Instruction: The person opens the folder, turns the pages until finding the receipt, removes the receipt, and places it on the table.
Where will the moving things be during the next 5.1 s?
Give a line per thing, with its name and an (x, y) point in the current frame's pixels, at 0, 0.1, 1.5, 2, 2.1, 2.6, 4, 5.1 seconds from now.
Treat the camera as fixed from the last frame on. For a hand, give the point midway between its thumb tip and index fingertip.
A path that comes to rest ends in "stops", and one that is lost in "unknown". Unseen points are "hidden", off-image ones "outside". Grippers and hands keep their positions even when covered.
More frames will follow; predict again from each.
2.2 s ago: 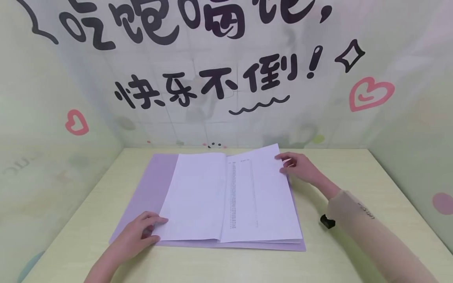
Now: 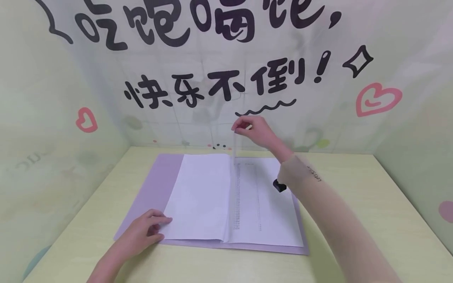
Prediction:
white page with printed table: (232, 182) (230, 181) (194, 199) (196, 200) (197, 200) (196, 198) (198, 199) (200, 195)
right hand: (227, 130) (223, 130) (180, 166) (181, 173) (181, 174) (181, 176) (182, 181) (212, 162)

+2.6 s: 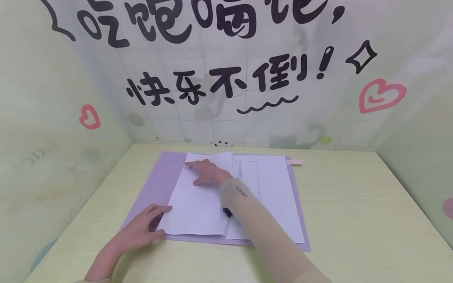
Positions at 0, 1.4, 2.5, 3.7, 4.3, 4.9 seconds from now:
right hand: (183, 173) (184, 178) (214, 159) (273, 163) (277, 169) (277, 171)

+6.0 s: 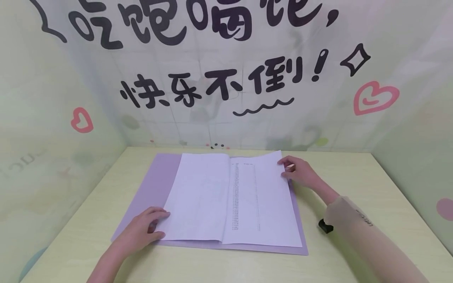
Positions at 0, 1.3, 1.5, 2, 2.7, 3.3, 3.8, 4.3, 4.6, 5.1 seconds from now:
white page with printed table: (261, 197) (261, 192) (259, 191) (251, 187) (227, 184) (204, 191) (192, 198) stops
right hand: (274, 169) (268, 151) (263, 148) (256, 141) (219, 132) (192, 140) (179, 158) (178, 170) (177, 175) (178, 178)

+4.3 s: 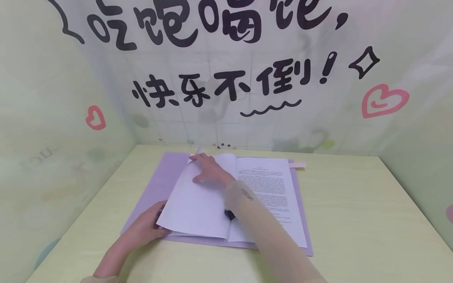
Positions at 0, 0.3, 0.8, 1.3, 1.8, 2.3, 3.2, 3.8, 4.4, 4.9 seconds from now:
right hand: (185, 168) (184, 173) (185, 176) (185, 178) (185, 178) (188, 174) (233, 154) (261, 156) (280, 166) (280, 172)

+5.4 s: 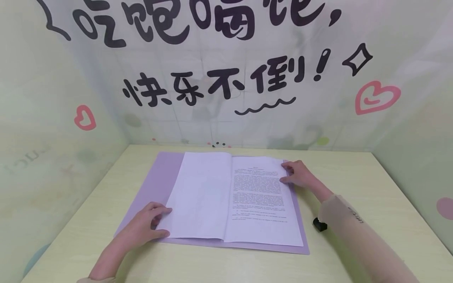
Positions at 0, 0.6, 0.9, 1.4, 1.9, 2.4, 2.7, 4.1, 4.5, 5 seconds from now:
white page with dense text: (263, 198) (263, 198) (263, 198) (265, 196) (263, 194) (262, 191) (259, 189) (216, 185) (204, 190) (194, 195)
right hand: (275, 172) (275, 170) (276, 169) (275, 165) (275, 160) (273, 150) (267, 144) (211, 127) (197, 136) (184, 153)

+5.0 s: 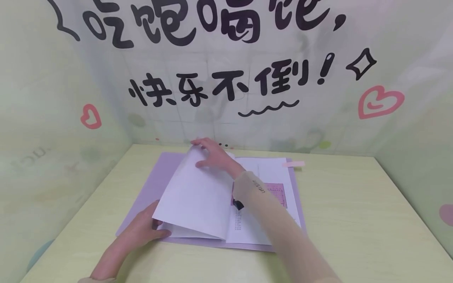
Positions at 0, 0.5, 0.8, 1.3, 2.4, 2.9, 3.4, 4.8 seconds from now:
right hand: (188, 153) (185, 164) (185, 168) (185, 171) (187, 173) (200, 163) (228, 158) (275, 196)

